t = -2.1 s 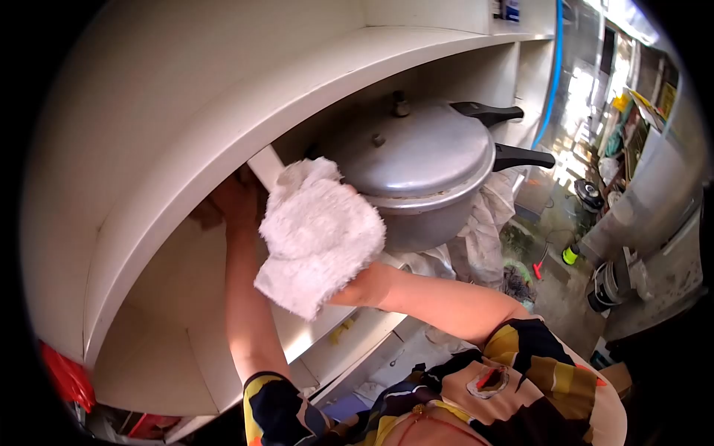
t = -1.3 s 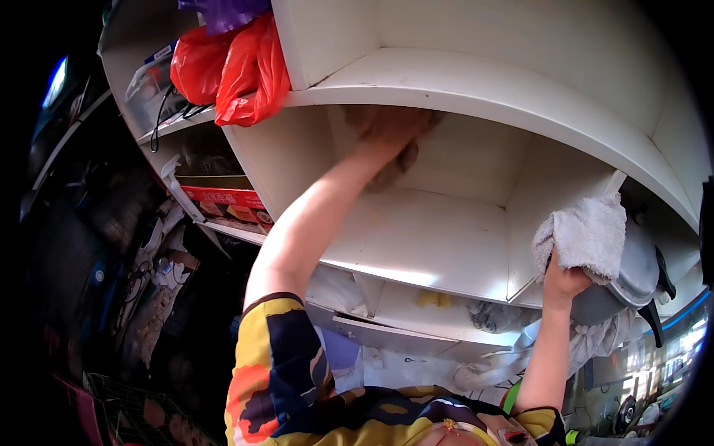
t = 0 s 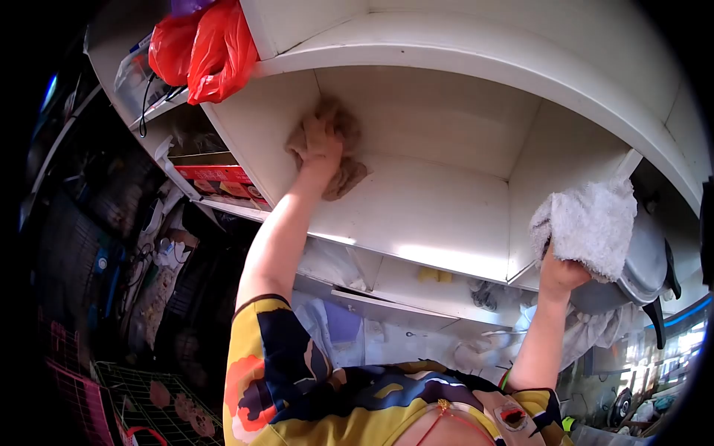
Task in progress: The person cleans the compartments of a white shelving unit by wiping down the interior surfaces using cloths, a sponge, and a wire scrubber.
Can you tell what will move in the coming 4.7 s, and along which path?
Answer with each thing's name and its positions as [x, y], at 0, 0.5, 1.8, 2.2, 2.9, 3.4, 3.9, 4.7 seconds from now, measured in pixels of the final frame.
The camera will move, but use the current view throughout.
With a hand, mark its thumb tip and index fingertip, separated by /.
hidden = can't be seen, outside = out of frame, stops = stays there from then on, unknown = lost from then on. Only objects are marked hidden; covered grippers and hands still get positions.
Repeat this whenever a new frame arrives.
brown fluffy cloth: [331, 147] [327, 120] [559, 140] [491, 138] [411, 113] [502, 175] [601, 137] [210, 134]
white terry cloth: [587, 226] [584, 225] [575, 227] [579, 223] [579, 221] [577, 278] [599, 292] [587, 230]
left hand: [333, 133]/[328, 122] [271, 113]/[289, 94] [526, 45]/[546, 56] [430, 49]/[466, 53] [342, 106]/[379, 71] [529, 182]/[500, 141] [597, 180]/[620, 166] [238, 123]/[196, 116]
right hand: [552, 221]/[584, 213] [549, 218]/[569, 204] [531, 219]/[565, 200] [537, 213]/[568, 197] [534, 214]/[569, 198] [553, 261]/[584, 244] [592, 290]/[601, 263] [598, 221]/[610, 205]

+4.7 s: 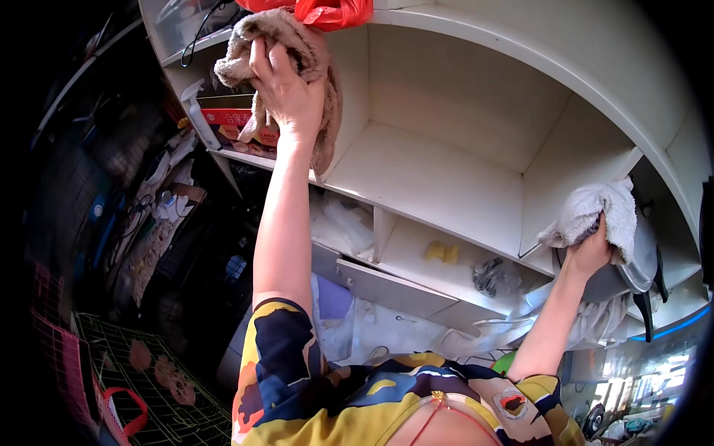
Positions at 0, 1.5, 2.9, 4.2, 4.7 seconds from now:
brown fluffy cloth: [284, 67] [370, 140] [371, 161] [492, 253] [394, 107]
white terry cloth: [594, 217] [590, 233] [588, 238] [591, 302] [572, 313]
left hand: [314, 65]/[279, 45] [402, 130]/[398, 127] [385, 139]/[378, 112] [496, 264]/[504, 242] [401, 118]/[390, 94]
right hand: [603, 210]/[613, 201] [588, 237]/[593, 220] [590, 236]/[601, 223] [598, 310]/[601, 285] [576, 317]/[588, 297]

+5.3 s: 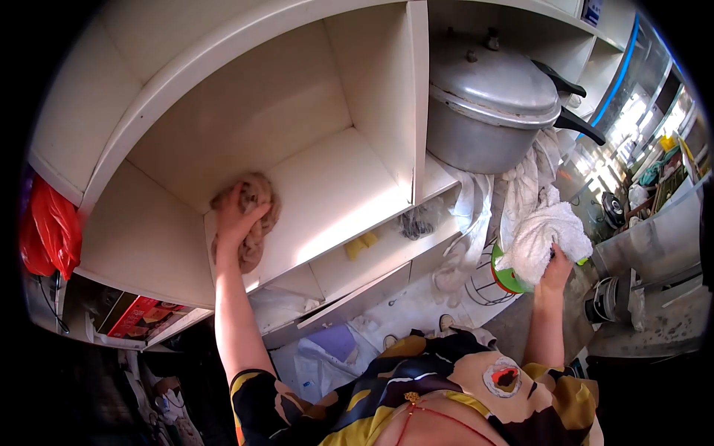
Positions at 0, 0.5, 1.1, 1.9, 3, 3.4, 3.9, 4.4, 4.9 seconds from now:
brown fluffy cloth: [250, 214] [340, 158] [306, 252] [326, 177] [227, 232] [343, 230] [271, 277] [250, 320] [136, 303]
white terry cloth: [547, 237] [575, 240] [508, 208] [529, 233] [486, 235] [473, 232] [452, 226] [441, 242] [414, 253]
left hand: [267, 206]/[243, 181] [352, 149]/[352, 121] [311, 267]/[302, 222] [369, 179]/[346, 140] [236, 213]/[215, 194] [362, 218]/[358, 195] [276, 279]/[264, 264] [250, 329]/[230, 327] [108, 281]/[85, 280]
right hand: [546, 241]/[557, 220] [577, 244]/[581, 229] [510, 213]/[507, 190] [530, 234]/[533, 207] [491, 227]/[479, 210] [477, 228]/[466, 211] [455, 228]/[447, 207] [446, 241]/[437, 214] [419, 250]/[406, 233]

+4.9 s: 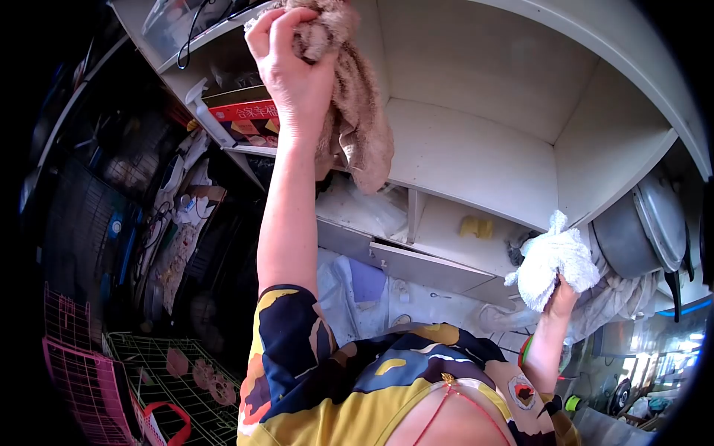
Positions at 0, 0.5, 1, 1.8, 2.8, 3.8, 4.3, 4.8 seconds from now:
brown fluffy cloth: [340, 89] [369, 173] [405, 101] [438, 128] [432, 191] [425, 196] [543, 337] [560, 350]
white terry cloth: [553, 264] [563, 271] [567, 277] [584, 319] [561, 295] [530, 293] [545, 389] [550, 420]
left hand: [327, 50]/[318, 24] [369, 171]/[353, 159] [383, 24]/[396, 22] [465, 139]/[461, 110] [424, 193]/[447, 181] [426, 185]/[441, 172] [568, 336]/[576, 326] [574, 352]/[579, 343]
right hand: [560, 265]/[559, 246] [568, 273]/[573, 255] [569, 278]/[573, 261] [581, 322]/[595, 306] [582, 288]/[580, 267] [547, 276]/[534, 266] [559, 384]/[554, 378] [559, 420]/[558, 413]

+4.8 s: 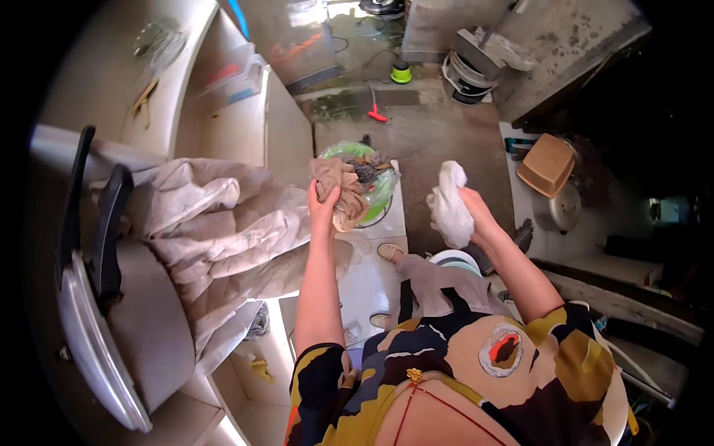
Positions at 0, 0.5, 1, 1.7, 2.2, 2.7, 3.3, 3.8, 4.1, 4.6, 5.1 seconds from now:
brown fluffy cloth: [340, 190] [335, 214] [329, 248] stops
white terry cloth: [451, 205] [328, 253] outside hidden hidden outside outside outside outside outside outside
left hand: [335, 189]/[320, 178] [321, 273]/[312, 246] outside unknown
right hand: [448, 187]/[435, 192] [328, 261]/[328, 243] outside unknown

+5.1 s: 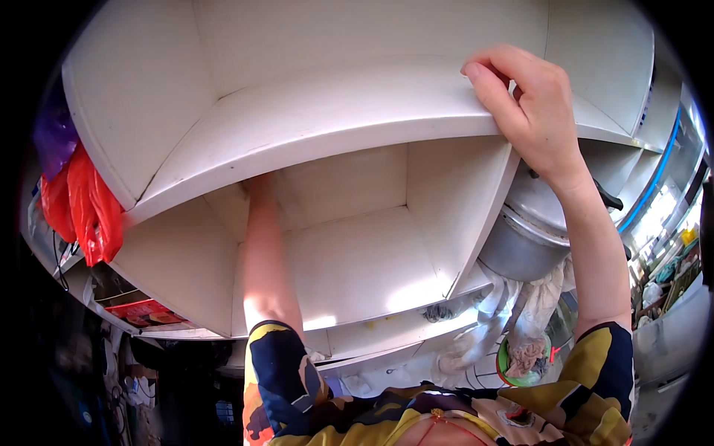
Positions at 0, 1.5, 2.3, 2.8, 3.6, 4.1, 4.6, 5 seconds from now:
white terry cloth: [279, 195] [218, 194] [192, 222] [422, 164] [459, 194] [411, 212] [347, 240] [261, 251]
left hand: [261, 140]/[254, 134] [175, 185]/[178, 169] [162, 169]/[164, 153] [400, 80]/[391, 63] [472, 163]/[463, 137] [432, 186]/[428, 171] [351, 234]/[342, 223] [258, 243]/[252, 240]
right hand: [482, 71]/[480, 75] [489, 73]/[483, 79] [496, 75]/[484, 81] [513, 59]/[483, 46] [519, 67]/[484, 61] [497, 62]/[475, 60] [494, 74]/[483, 74] [493, 75]/[485, 73]

